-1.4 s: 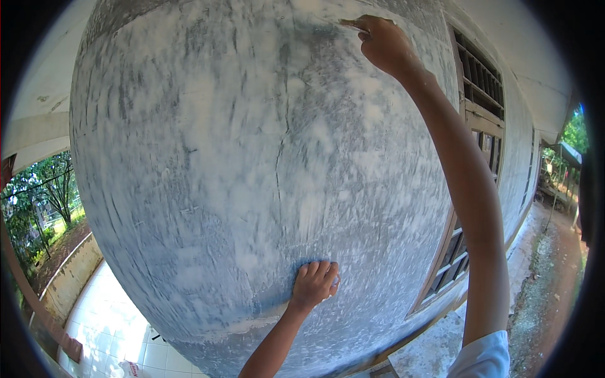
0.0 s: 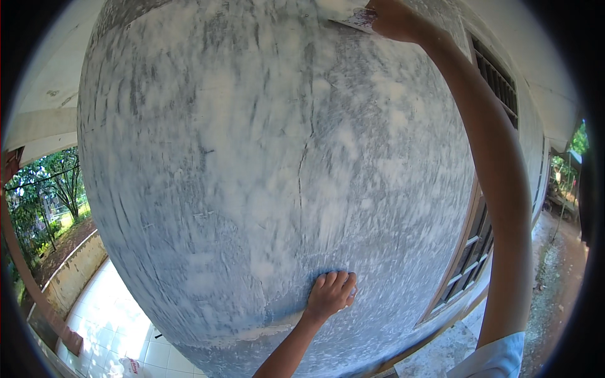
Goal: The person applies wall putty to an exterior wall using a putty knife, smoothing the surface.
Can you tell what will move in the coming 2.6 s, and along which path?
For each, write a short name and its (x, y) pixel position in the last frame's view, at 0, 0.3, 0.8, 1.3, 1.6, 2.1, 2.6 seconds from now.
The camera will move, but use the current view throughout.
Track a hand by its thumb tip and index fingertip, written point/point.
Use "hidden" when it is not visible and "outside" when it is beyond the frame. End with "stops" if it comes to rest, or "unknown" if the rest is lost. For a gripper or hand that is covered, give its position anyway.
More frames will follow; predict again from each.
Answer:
putty knife: (354, 20) (353, 94) (378, 178) (378, 81) (366, 195) (356, 280) (355, 264)
left hand: (347, 285)/(350, 277) (346, 287)/(349, 273) (272, 185)/(245, 150) (289, 280)/(264, 257) (294, 304)/(273, 287) (275, 273)/(246, 249) (269, 299)/(252, 277)
right hand: (368, 24)/(372, 19) (388, 111)/(371, 99) (407, 190)/(386, 176) (400, 103)/(385, 82) (370, 218)/(360, 193) (364, 299)/(354, 283) (371, 273)/(357, 259)

